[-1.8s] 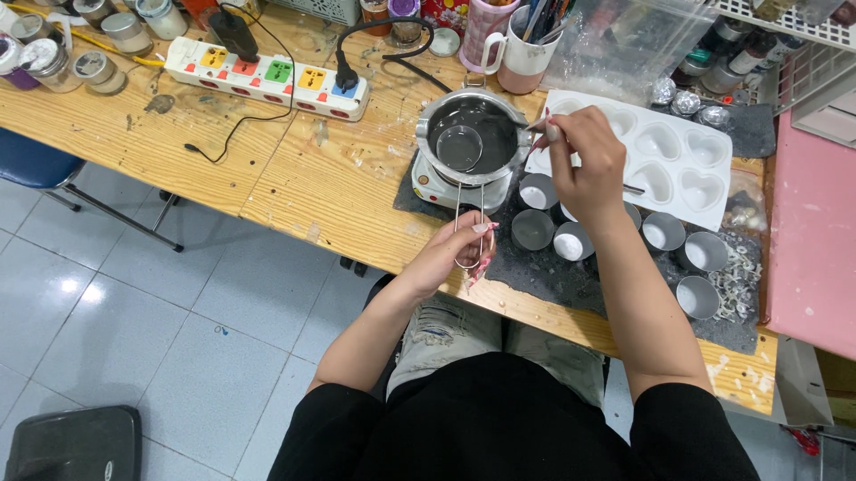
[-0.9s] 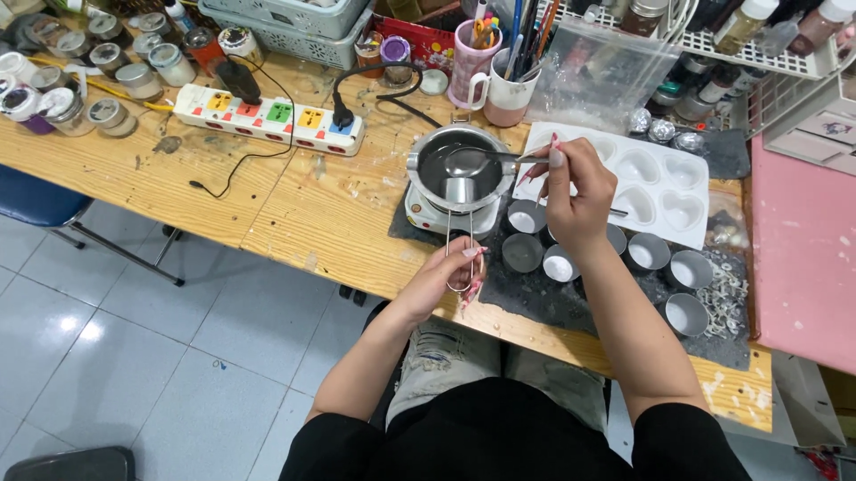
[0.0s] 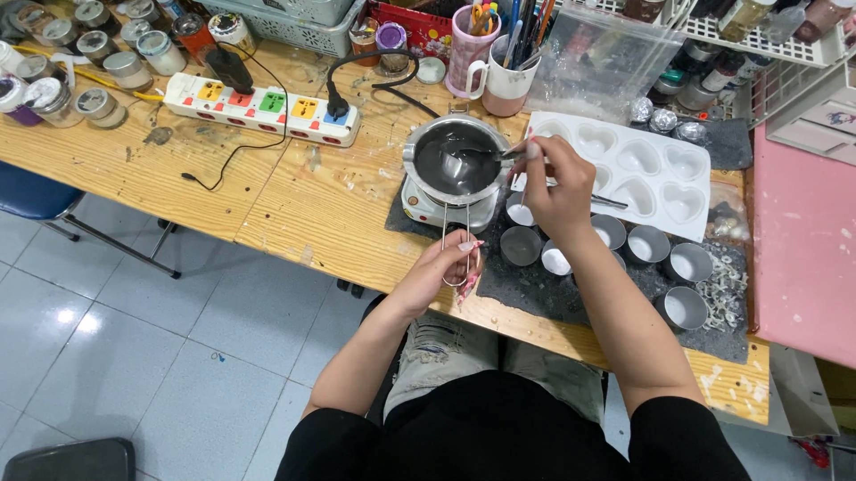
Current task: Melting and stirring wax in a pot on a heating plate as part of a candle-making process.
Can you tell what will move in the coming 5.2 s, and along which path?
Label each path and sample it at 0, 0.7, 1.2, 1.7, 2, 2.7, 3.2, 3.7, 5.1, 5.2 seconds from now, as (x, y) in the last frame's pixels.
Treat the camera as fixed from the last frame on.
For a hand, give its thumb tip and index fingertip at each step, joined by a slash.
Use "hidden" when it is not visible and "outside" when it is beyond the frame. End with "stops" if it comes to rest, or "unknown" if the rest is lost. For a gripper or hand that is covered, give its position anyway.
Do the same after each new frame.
metal spoon: (498, 155) (500, 145) (501, 160) (500, 156) (513, 133) (501, 153) (498, 155) (502, 130) (496, 148) (497, 149)
right hand: (529, 145)/(519, 146) (550, 136)/(537, 133) (541, 139)/(526, 145) (562, 124)/(540, 136) (577, 118)/(556, 122) (528, 146)/(517, 147) (551, 127)/(533, 138) (564, 119)/(544, 121) (553, 121)/(533, 132) (558, 118)/(538, 128)

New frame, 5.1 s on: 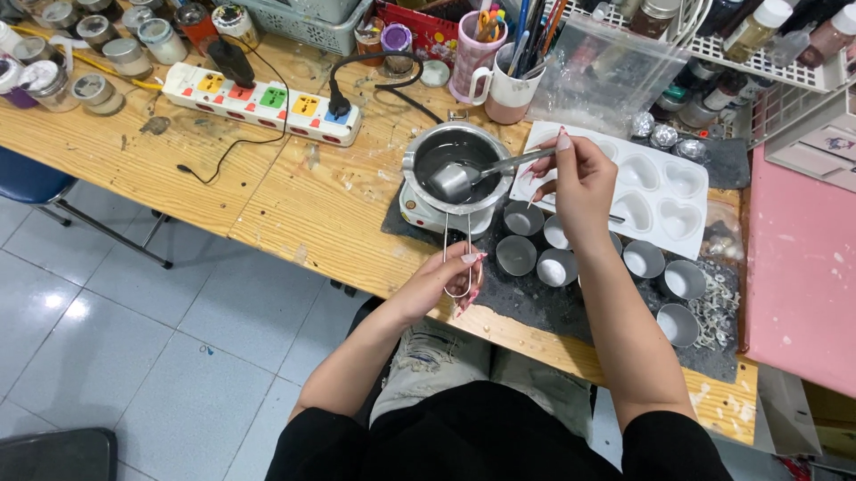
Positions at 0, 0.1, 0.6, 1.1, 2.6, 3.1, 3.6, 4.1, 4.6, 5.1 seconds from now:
metal spoon: (503, 164) (504, 165) (498, 165) (502, 166) (502, 171) (498, 176) (505, 173) (517, 155) (508, 166) (481, 195)
right hand: (562, 140)/(541, 150) (568, 137)/(547, 146) (567, 144)/(549, 148) (536, 169)/(530, 166) (565, 154)/(549, 156) (527, 167)/(520, 170) (566, 142)/(545, 153) (594, 136)/(571, 142) (563, 156)/(548, 157) (504, 203)/(498, 194)

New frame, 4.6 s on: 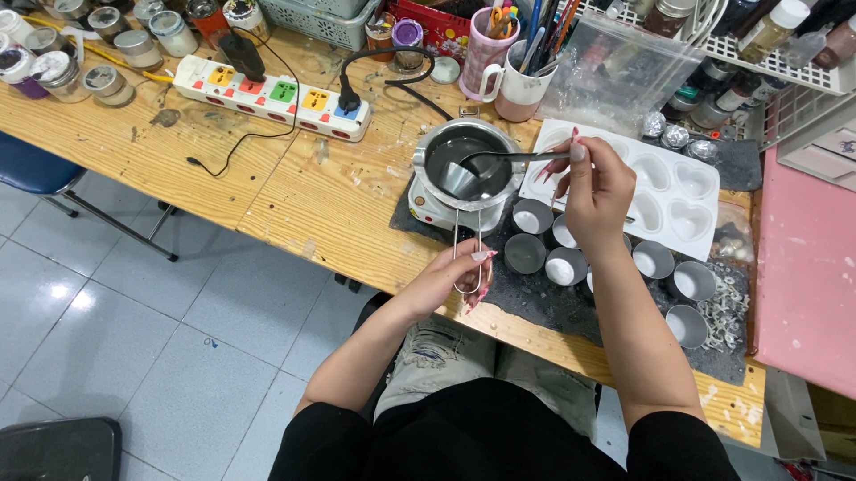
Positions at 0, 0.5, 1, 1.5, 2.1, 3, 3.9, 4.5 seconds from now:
metal spoon: (519, 156) (491, 186) (502, 158) (511, 171) (531, 136) (518, 150) (512, 155) (519, 161)
small metal cup: (459, 180) (466, 170) (473, 163) (462, 180) (458, 173) (460, 177) (468, 170) (472, 166)
right hand: (576, 147)/(560, 148) (514, 194)/(508, 185) (523, 174)/(522, 167) (555, 148)/(538, 155) (595, 131)/(577, 131) (582, 136)/(561, 140) (554, 163)/(546, 164) (569, 137)/(550, 146)

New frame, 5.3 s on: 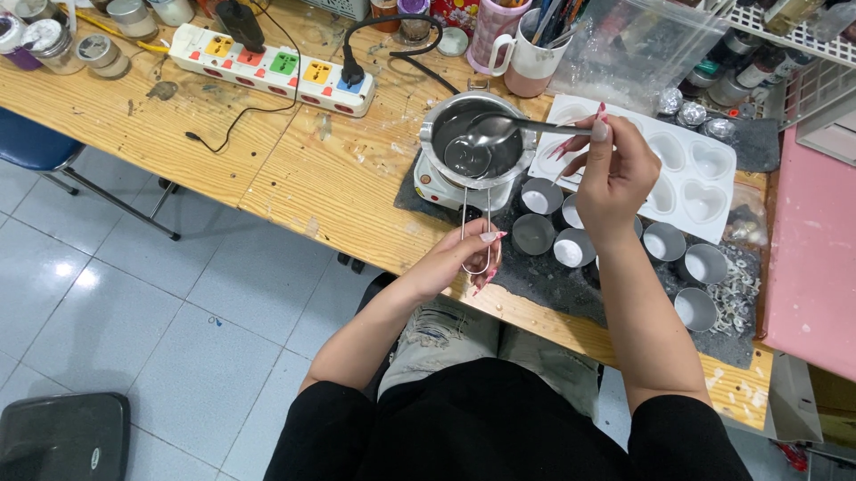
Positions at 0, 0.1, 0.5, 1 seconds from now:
right hand: (597, 124)/(579, 124) (586, 124)/(572, 121) (590, 120)/(594, 99) (604, 202)/(605, 186)

